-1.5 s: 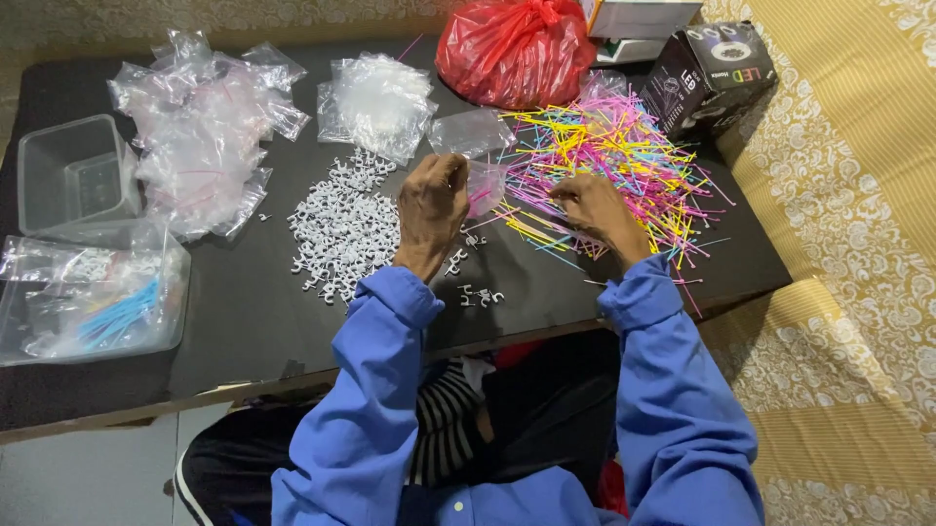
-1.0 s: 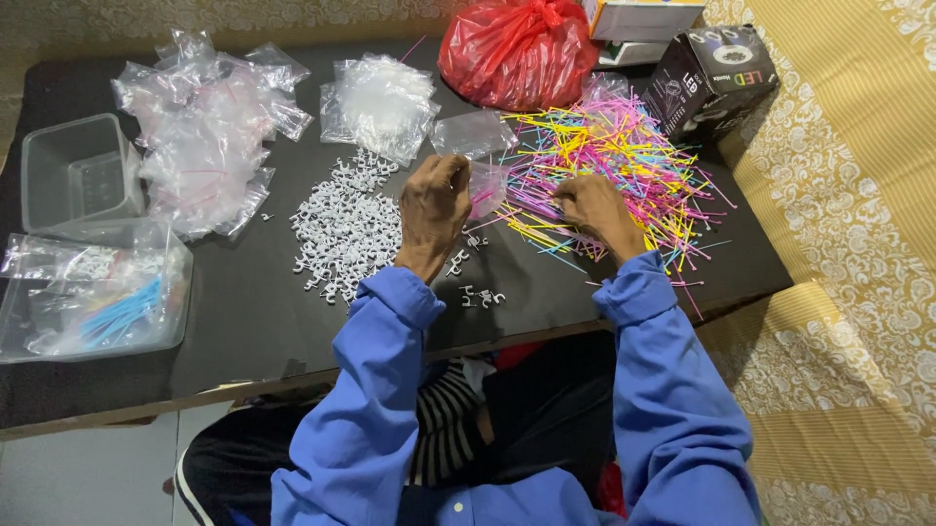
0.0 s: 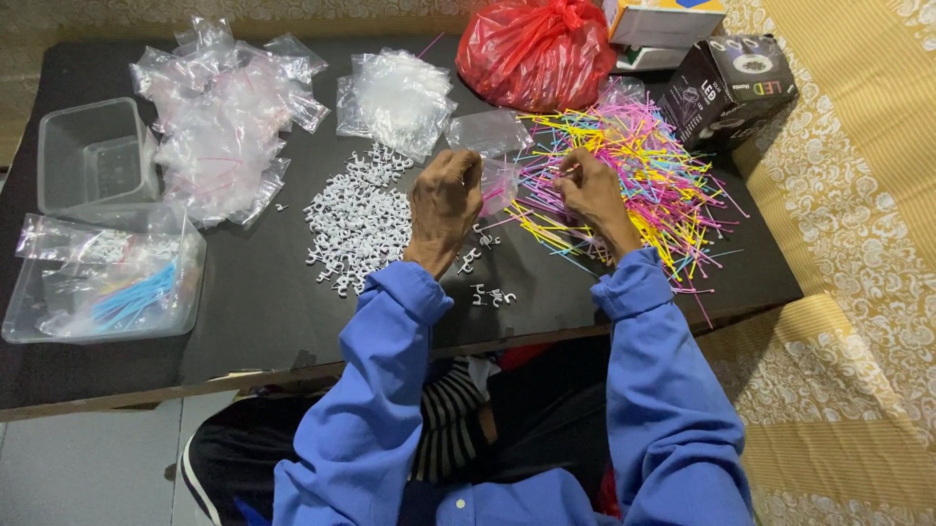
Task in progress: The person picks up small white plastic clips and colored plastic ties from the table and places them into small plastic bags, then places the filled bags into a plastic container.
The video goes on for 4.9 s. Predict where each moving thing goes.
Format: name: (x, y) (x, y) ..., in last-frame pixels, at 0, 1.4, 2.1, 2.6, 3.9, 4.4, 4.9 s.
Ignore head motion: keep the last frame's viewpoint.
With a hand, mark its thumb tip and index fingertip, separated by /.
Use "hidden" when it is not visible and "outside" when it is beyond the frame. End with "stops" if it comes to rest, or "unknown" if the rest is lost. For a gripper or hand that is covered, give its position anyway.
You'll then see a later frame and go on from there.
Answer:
pink plastic tie: hidden (565, 188) (500, 179) hidden hidden hidden hidden
right hand: (557, 187)/(556, 171) (570, 192)/(565, 182) (528, 180)/(521, 169) (537, 151)/(528, 145) (556, 161)/(555, 154) (565, 145)/(563, 133) (602, 119)/(606, 102)

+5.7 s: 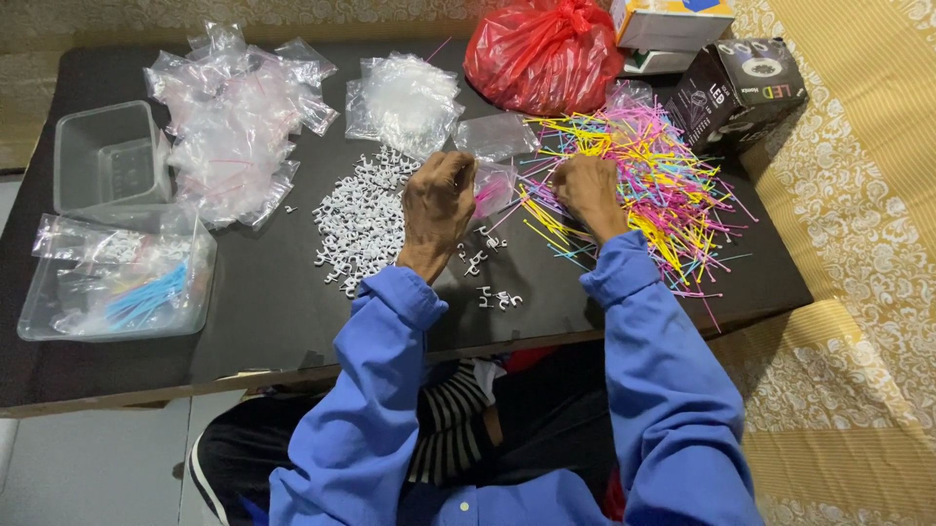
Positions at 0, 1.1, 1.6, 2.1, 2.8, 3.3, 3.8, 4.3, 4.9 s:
pink plastic tie: hidden (563, 155) (512, 172) hidden hidden hidden hidden hidden hidden
right hand: (560, 186)/(554, 186) (587, 153)/(576, 144) (545, 165)/(527, 162) (579, 180)/(573, 181) (581, 165)/(575, 154) (579, 199)/(576, 191) (594, 173)/(588, 162) (616, 182)/(612, 171) (580, 166)/(576, 160)

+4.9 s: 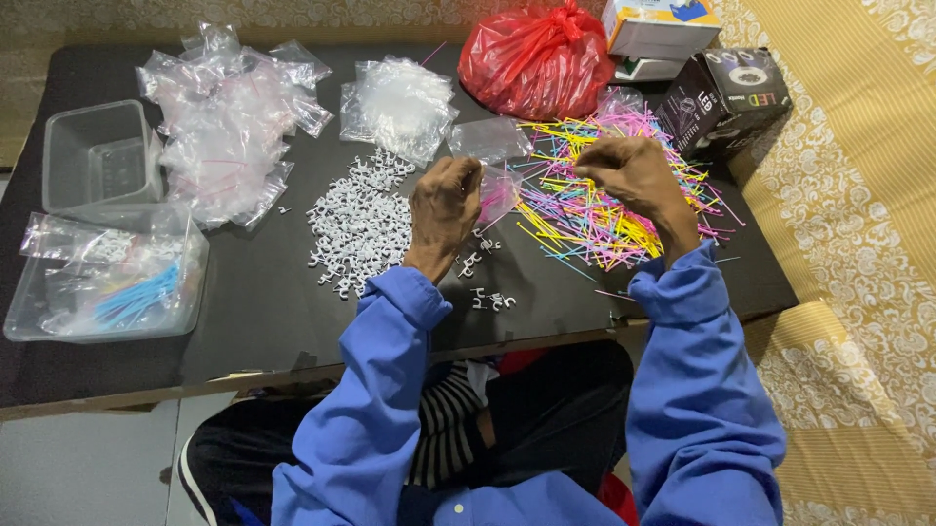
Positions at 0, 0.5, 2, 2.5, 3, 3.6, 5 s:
clear plastic bag of pink ties: (496, 193) (495, 199) (439, 186) (433, 187) (438, 171) (434, 186) (439, 185)
pink plastic tie: (560, 174) (492, 180) hidden hidden hidden hidden hidden
left hand: (478, 174)/(479, 178) (478, 173)/(481, 179) (444, 192)/(431, 183) (419, 175)/(425, 179) (423, 183)/(420, 179) (416, 179)/(404, 173) (420, 183)/(412, 188)
right hand: (577, 174)/(573, 168) (510, 185)/(501, 174) (445, 186)/(446, 177) (451, 179)/(448, 177) (464, 170)/(470, 140) (469, 159)/(470, 154) (480, 147)/(481, 146)

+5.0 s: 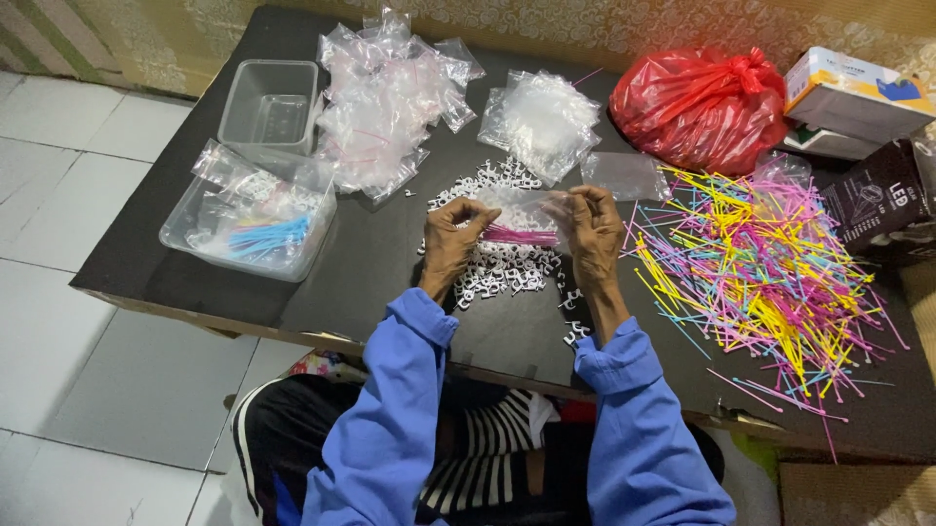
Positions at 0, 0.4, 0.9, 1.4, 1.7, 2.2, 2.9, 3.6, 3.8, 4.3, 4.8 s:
clear plastic bag of pink ties: (521, 219) (528, 211) (528, 215) (527, 216) (526, 218) (528, 218) (517, 197) (530, 192) (533, 195) stops
left hand: (503, 212)/(493, 215) (502, 213)/(498, 211) (503, 212)/(500, 209) (498, 205)/(493, 211) (493, 200)/(489, 205) (495, 201)/(491, 207) (484, 190)/(482, 196) (511, 212)/(497, 204) (517, 213)/(506, 203) (518, 219)/(513, 216) (525, 218)/(515, 213)
right hand: (573, 194)/(574, 193) (572, 195)/(571, 198) (580, 196)/(573, 203) (576, 198)/(570, 196) (579, 199)/(577, 196) (592, 196)/(595, 194) (532, 230)/(549, 195) (548, 209)/(563, 184) (551, 209)/(561, 193) (536, 218)/(544, 203) (525, 232)/(534, 211)

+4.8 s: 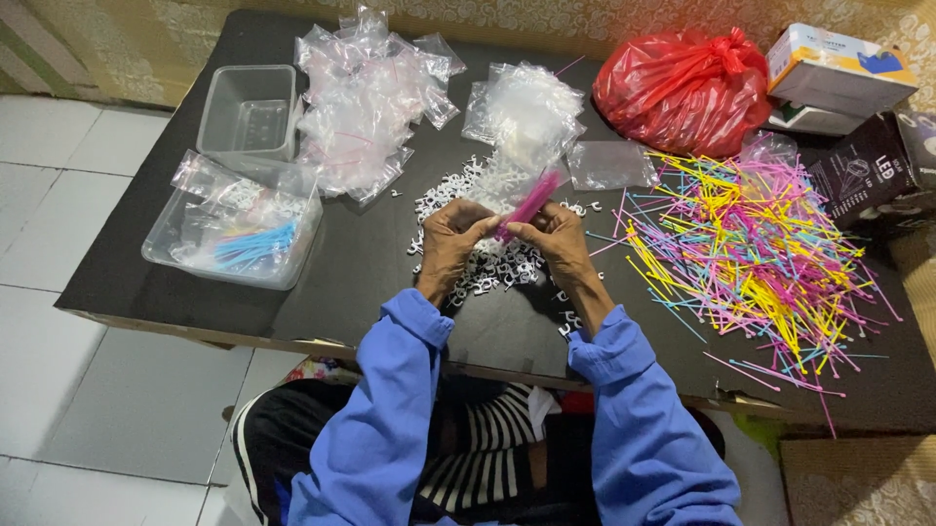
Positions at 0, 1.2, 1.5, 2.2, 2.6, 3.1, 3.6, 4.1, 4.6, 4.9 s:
clear plastic bag of pink ties: (516, 194) (489, 216) (463, 230) (214, 283) (173, 255) (197, 267) (220, 259) (243, 253) (258, 246) (265, 238)
left hand: (504, 217)/(494, 212) (487, 211)/(483, 205) (472, 217)/(469, 213) (305, 252)/(300, 256) (240, 267)/(232, 276) (248, 279)/(241, 266) (254, 247)/(248, 231) (259, 252)/(255, 237) (285, 244)/(285, 237) (286, 243)/(284, 236)
right hand: (505, 231)/(514, 209) (513, 231)/(512, 211) (511, 226)/(513, 207) (353, 215)/(363, 194) (278, 212)/(272, 197) (298, 237)/(282, 222) (301, 236)/(289, 231) (289, 212)/(289, 211) (303, 207)/(305, 209) (305, 208)/(305, 201)

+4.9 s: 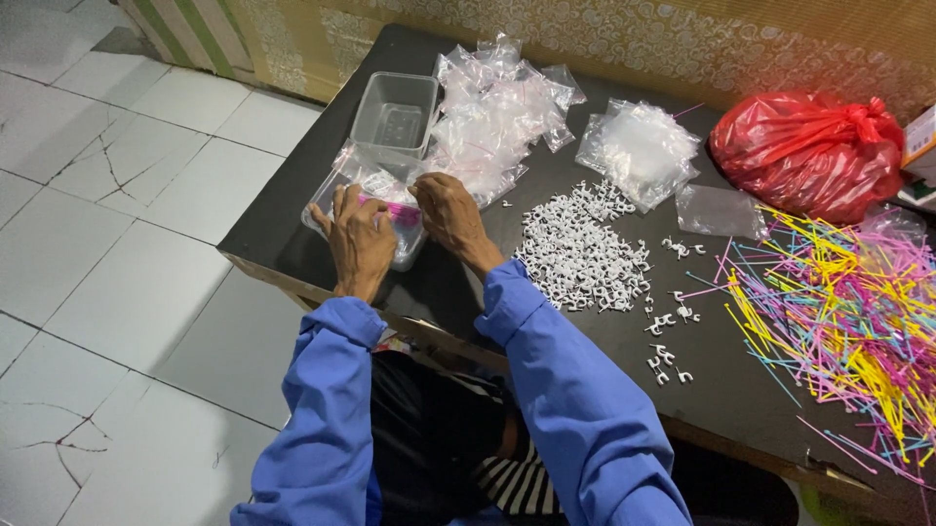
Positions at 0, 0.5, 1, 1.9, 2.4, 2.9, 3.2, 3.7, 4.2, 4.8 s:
empty small clear plastic bag: hidden hidden hidden hidden (576, 192) (620, 196) (599, 204) (596, 189) (584, 189) (594, 189)
left hand: (386, 218)/(386, 212) (502, 221)/(503, 214) (494, 236)/(497, 208) (495, 242)/(493, 212) (522, 200)/(497, 166) (600, 196)/(595, 186) (604, 186)/(603, 190) (596, 195)/(600, 194) (601, 198)/(602, 188) (591, 198)/(601, 194)
right hand: (408, 190)/(410, 185) (488, 161)/(484, 143) (491, 183)/(493, 166) (513, 159)/(514, 157) (582, 197)/(568, 179) (647, 187)/(662, 156) (599, 208)/(601, 190) (594, 218)/(600, 190) (609, 209)/(624, 200) (607, 215)/(595, 203)

